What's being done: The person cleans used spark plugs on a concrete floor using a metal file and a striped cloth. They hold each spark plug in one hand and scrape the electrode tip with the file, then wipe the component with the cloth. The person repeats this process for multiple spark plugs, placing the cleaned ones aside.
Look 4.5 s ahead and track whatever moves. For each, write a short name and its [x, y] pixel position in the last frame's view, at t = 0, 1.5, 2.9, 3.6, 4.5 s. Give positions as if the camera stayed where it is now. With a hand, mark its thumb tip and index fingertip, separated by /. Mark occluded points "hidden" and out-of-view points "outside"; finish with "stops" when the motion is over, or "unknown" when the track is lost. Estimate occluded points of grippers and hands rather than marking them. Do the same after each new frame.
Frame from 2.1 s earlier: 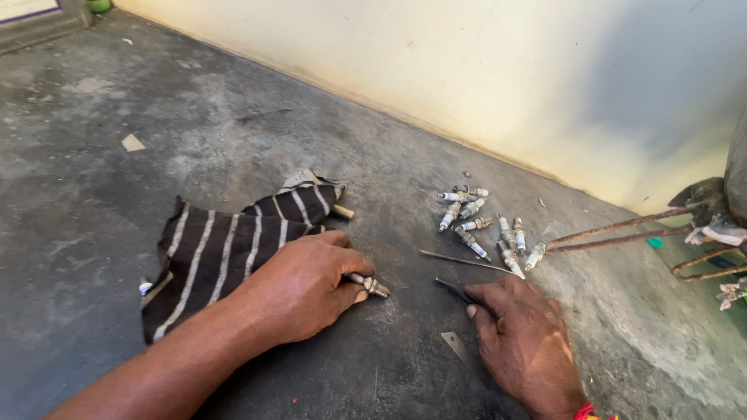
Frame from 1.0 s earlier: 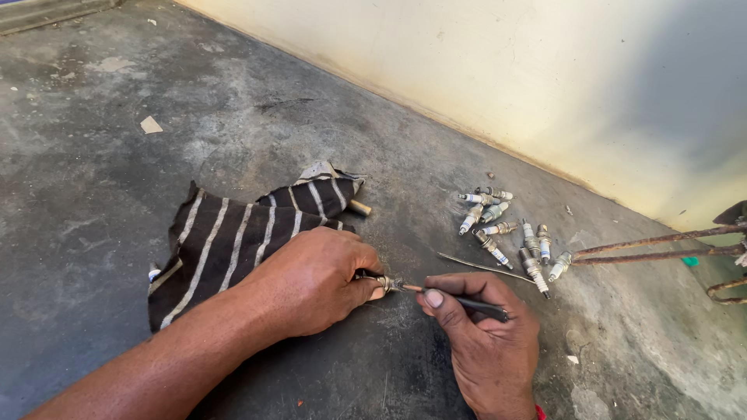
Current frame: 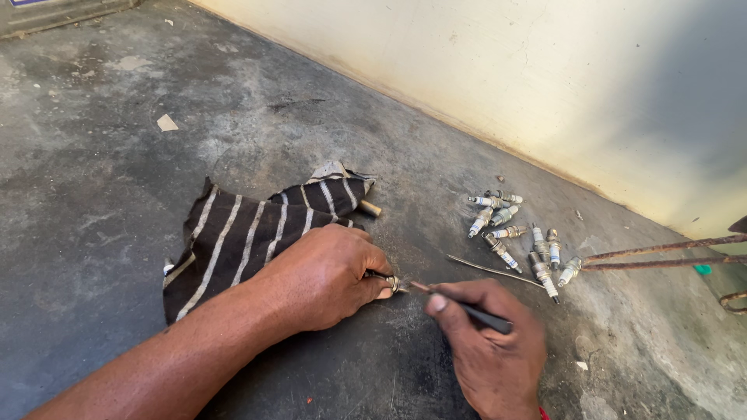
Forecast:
left hand: [389, 295]/[390, 285] [388, 280]/[369, 270] [403, 260]/[369, 268] [405, 262]/[373, 269] [403, 268]/[372, 270]

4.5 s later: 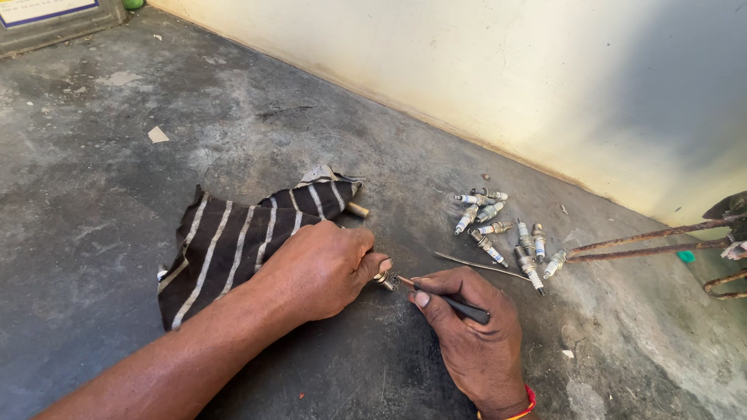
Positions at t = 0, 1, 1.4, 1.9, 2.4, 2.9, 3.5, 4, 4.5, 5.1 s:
spark plug with blue-striped white insulator: [381, 278] [382, 284] [386, 251] [374, 251] [397, 275] [391, 270] [295, 167] [275, 180] [299, 194] [360, 171]
black tool with copper tip: [445, 300] [438, 301] [455, 293] [429, 307] [386, 305] stops
dark cloth with white stripes: [247, 243] [247, 243] [247, 243] [247, 243] [247, 243] [247, 243] [247, 243] [249, 251] [277, 249] [313, 251]
left hand: [387, 264]/[358, 268] [388, 266]/[361, 270] [376, 242]/[383, 243] [362, 260]/[370, 248] [384, 282]/[389, 277] [406, 278]/[406, 281] [282, 167]/[288, 163] [280, 179]/[289, 189] [316, 191]/[306, 218] [373, 175]/[369, 174]
right hand: [419, 297]/[419, 289] [417, 292]/[416, 284] [435, 280]/[441, 269] [427, 303]/[406, 277] [406, 302]/[427, 275] [416, 293]/[426, 282] [377, 276]/[387, 265] [349, 199]/[345, 202] [335, 216]/[328, 200] [380, 192]/[382, 183]

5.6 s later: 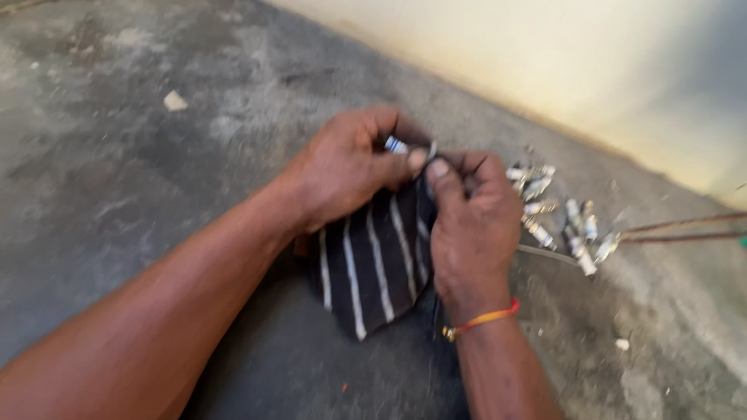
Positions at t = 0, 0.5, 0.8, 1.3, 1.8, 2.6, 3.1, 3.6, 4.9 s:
spark plug with blue-striped white insulator: [403, 148] [400, 156] [398, 160] [410, 176] [398, 160] [364, 131] [508, 207] [534, 210] [534, 210]
dark cloth with white stripes: [373, 251] [368, 252] [370, 258] [390, 243] [372, 240] [341, 182] [367, 172] [371, 207] [522, 180]
left hand: [425, 157]/[424, 150] [423, 135]/[397, 178] [431, 147]/[407, 177] [420, 176]/[423, 163] [410, 156]/[408, 151] [384, 120]/[370, 123] [549, 207]/[537, 196] [421, 173]/[420, 137] [295, 172]/[307, 159]
right hand: [433, 171]/[435, 172] [425, 169]/[430, 173] [438, 167]/[438, 171] [467, 163]/[460, 162] [423, 173]/[424, 164] [319, 219]/[318, 219] [310, 231]/[315, 235] [277, 264]/[294, 268] [591, 156]/[574, 137]

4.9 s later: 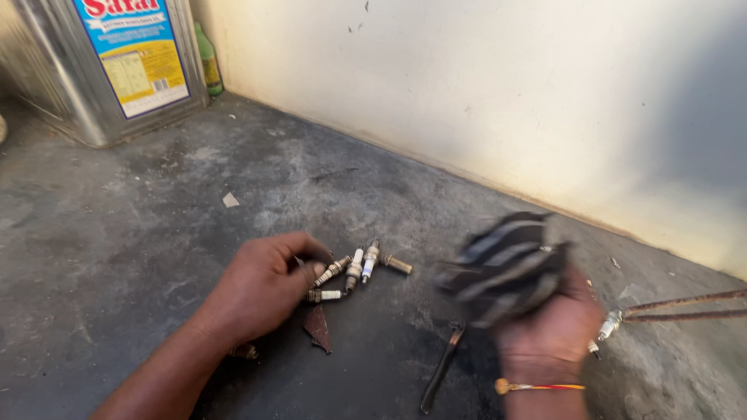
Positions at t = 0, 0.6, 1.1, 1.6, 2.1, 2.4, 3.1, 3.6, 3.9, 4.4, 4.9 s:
black tool with copper tip: [441, 369] [441, 369] [441, 369] [441, 369] [441, 369] [441, 369] [441, 369] [458, 344] [451, 350] stops
dark cloth with white stripes: [504, 271] [511, 276] [507, 276] [504, 275] [386, 278] [392, 295] [305, 273] stops
spark plug with white insulator: [370, 261] [370, 261] [381, 249] [388, 261] [382, 269] [378, 273] [435, 283] [432, 320] [434, 332] stops
left hand: [320, 266]/[329, 255] [349, 281]/[348, 259] [372, 287]/[384, 260] [379, 269]/[399, 251] [384, 280]/[389, 273] [382, 282]/[382, 269] [433, 288]/[451, 276] [433, 339]/[449, 324] [436, 351]/[445, 330] [439, 362]/[448, 334] [440, 358]/[447, 331]
right hand: [561, 251]/[544, 236] [570, 256]/[554, 245] [561, 256]/[548, 247] [561, 254]/[541, 239] [413, 263]/[413, 250] [411, 255]/[411, 251] [472, 254]/[468, 249] [446, 358]/[469, 367] [500, 349]/[519, 352] [530, 408]/[542, 401] outside

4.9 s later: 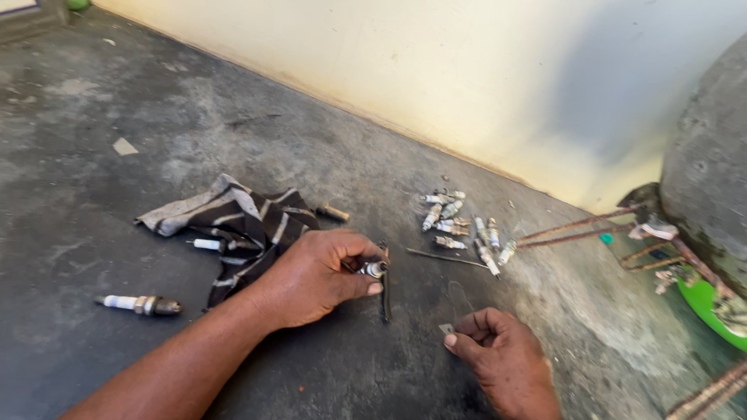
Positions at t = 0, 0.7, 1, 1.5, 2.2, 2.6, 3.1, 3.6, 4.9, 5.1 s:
spark plug with white insulator: [372, 270] [357, 255] [358, 247] stops
small flat metal file: [453, 336] [396, 232] [388, 238] [380, 240] [379, 240] [378, 240] [378, 239] [395, 247] [386, 239] [383, 236]
left hand: [377, 291]/[382, 267] [369, 271]/[357, 251] [369, 266]/[370, 245] [369, 266]/[366, 251] [368, 264]/[363, 250] [367, 268]/[362, 251] [370, 268]/[364, 253] stops
right hand: [446, 337]/[457, 336] [402, 229]/[399, 217] [394, 247]/[396, 234] [381, 245]/[384, 239] [370, 251]/[372, 244] [379, 244]/[382, 239] [379, 243]/[382, 239] [409, 236]/[419, 219] [384, 248]/[382, 242] [383, 244]/[381, 238]

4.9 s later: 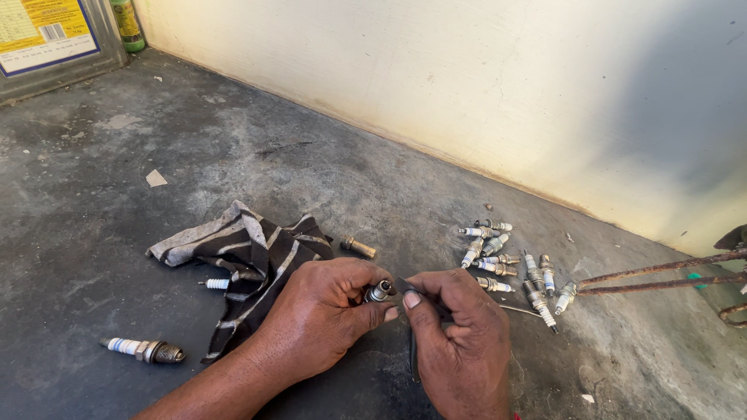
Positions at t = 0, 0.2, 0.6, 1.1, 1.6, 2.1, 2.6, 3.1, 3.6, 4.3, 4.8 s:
small flat metal file: [411, 291] [407, 288] [402, 289] [402, 287] [396, 304] [403, 289] [398, 303] [403, 290] [407, 288] [402, 292] [398, 303]
right hand: [412, 296]/[410, 289] [410, 292]/[409, 284] [409, 294]/[409, 286] [410, 292]/[412, 285] [400, 304]/[400, 298] [411, 291]/[412, 282] [404, 302]/[403, 294] [409, 292]/[412, 284] [415, 293]/[418, 285] [409, 300]/[412, 291] [398, 306]/[402, 298]

